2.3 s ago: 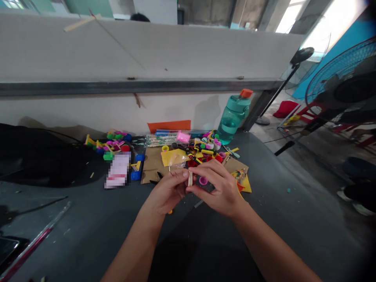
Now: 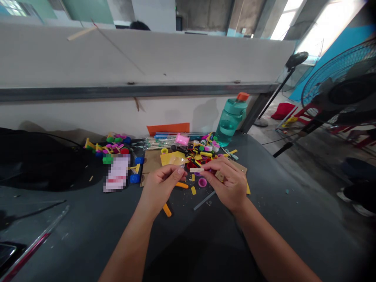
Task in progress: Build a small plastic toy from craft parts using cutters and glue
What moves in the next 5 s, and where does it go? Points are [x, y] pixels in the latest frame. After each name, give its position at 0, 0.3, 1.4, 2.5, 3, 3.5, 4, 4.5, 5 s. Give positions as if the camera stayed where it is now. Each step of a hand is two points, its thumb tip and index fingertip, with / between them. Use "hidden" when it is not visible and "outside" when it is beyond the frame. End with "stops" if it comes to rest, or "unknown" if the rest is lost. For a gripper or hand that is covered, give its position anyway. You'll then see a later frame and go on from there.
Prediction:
small cream plastic stick piece: [197, 170] [195, 173] [193, 177] [184, 167] [211, 184] [221, 182] [213, 172] stops
yellow hot glue gun: [235, 178] [235, 178] [235, 178] [235, 178] [231, 182] [237, 183] [257, 188] [249, 192] [251, 193]
left hand: [184, 170]/[186, 174] [182, 170]/[183, 179] [189, 180]/[194, 177] [180, 173]/[181, 168] [209, 185]/[210, 183] [219, 183]/[218, 181] [211, 176]/[211, 172] stops
right hand: [205, 172]/[203, 170] [203, 174]/[200, 172] [202, 177]/[198, 175] [241, 155]/[238, 153] [228, 195]/[238, 186] [235, 192]/[238, 185] [250, 195]/[240, 195] [242, 201]/[235, 202] [244, 202]/[236, 204]

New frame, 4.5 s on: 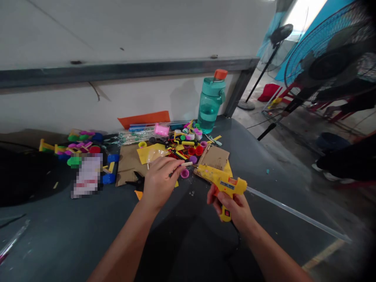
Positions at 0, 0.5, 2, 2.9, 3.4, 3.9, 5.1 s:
small cream plastic stick piece: [187, 164] [188, 164] [189, 165] [188, 164] [188, 160] [192, 162] [177, 155]
yellow hot glue gun: [223, 183] [225, 183] [224, 183] [226, 183] [232, 181] [230, 184] [229, 167]
left hand: [183, 168]/[185, 162] [184, 169]/[188, 163] [185, 170]/[188, 164] [184, 169]/[187, 163] [185, 163]/[187, 163] [188, 166]/[190, 169] [175, 159]/[177, 159]
right hand: [217, 192]/[212, 193] [218, 192]/[212, 195] [216, 193]/[213, 199] [217, 192]/[213, 198] [223, 191]/[216, 193] [221, 195]/[214, 195] [220, 177]/[221, 176]

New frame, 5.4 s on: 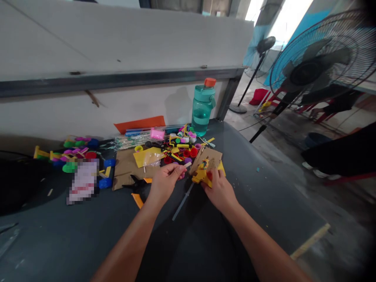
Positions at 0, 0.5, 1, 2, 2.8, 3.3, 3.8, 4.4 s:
small cream plastic stick piece: [187, 165] [192, 170] [199, 181] [201, 181] [201, 180] [202, 181] [198, 177] [196, 175]
left hand: [184, 166]/[186, 170] [188, 170]/[190, 174] [198, 179]/[198, 187] [198, 181]/[199, 180] [197, 179]/[198, 181] [199, 180]/[198, 181] [194, 175]/[193, 179] [192, 173]/[191, 178]
right hand: [205, 182]/[209, 175] [206, 178]/[210, 168] [205, 183]/[202, 180] [206, 182]/[204, 181] [208, 181]/[203, 183] [208, 182]/[201, 187] [220, 178]/[209, 175] [217, 178]/[214, 184]

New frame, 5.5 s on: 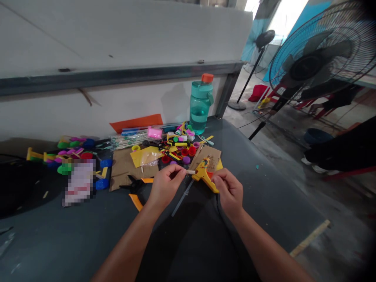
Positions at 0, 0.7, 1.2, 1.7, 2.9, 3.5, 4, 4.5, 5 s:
small cream plastic stick piece: [190, 172] [198, 178] [200, 182] [200, 181] [160, 206] [178, 196] [174, 187] [175, 190] [167, 203]
blue and yellow plastic toy: [103, 173] [103, 173] [103, 173] [103, 173] [103, 173] [94, 174] [164, 201] [159, 198] [159, 198]
left hand: [186, 172]/[186, 175] [193, 176]/[192, 180] [197, 177]/[196, 187] [197, 178]/[196, 187] [112, 197]/[109, 193] [94, 188]/[87, 187] [153, 214]/[155, 205] [153, 208]/[155, 203] [163, 210]/[168, 201]
right hand: [215, 178]/[212, 182] [202, 184]/[204, 177] [205, 184]/[203, 181] [208, 184]/[204, 180] [166, 206]/[167, 201] [183, 198]/[183, 193] [179, 187]/[178, 183] [180, 189]/[178, 186] [173, 204]/[171, 202]

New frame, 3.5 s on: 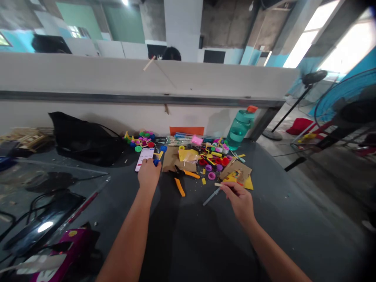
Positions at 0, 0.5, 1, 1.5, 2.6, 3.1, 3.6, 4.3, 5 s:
small cream plastic stick piece: [218, 185] [215, 178] [213, 182] [208, 187] [209, 202] [210, 182] stops
blue and yellow plastic toy: [159, 155] [201, 189] [202, 182] stops
left hand: [161, 162]/[156, 161] [193, 194]/[195, 189] [196, 188]/[197, 186] [206, 190]/[207, 187] [211, 199]/[211, 203] [189, 185]/[188, 179] [192, 187]/[194, 181] stops
right hand: [223, 186]/[221, 184] [219, 178]/[217, 177] [217, 182]/[215, 180] [214, 189]/[211, 187] [211, 199]/[209, 197] [213, 182]/[213, 180] [210, 183]/[209, 181] stops

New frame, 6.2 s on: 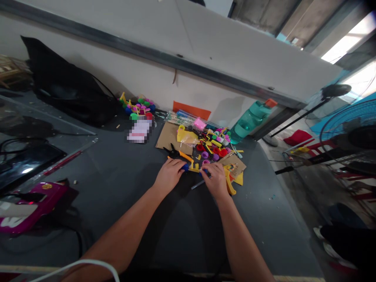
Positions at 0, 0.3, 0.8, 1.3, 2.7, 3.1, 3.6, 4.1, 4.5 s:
small cream plastic stick piece: [201, 170] [201, 170] [201, 170] [201, 170] [201, 170] [201, 170] [205, 168] [207, 175] [203, 177]
left hand: [184, 170]/[188, 164] [183, 170]/[188, 164] [183, 170]/[188, 164] [184, 169]/[188, 164] [184, 170]/[188, 164] [184, 170]/[188, 164] [183, 168]/[188, 163] [189, 172]/[191, 169] [200, 181]/[201, 177]
right hand: [202, 170]/[201, 169] [202, 170]/[201, 169] [202, 171]/[201, 170] [202, 171]/[201, 169] [202, 171]/[201, 169] [203, 171]/[201, 169] [207, 170]/[206, 168] [210, 174]/[210, 172] [203, 179]/[204, 176]

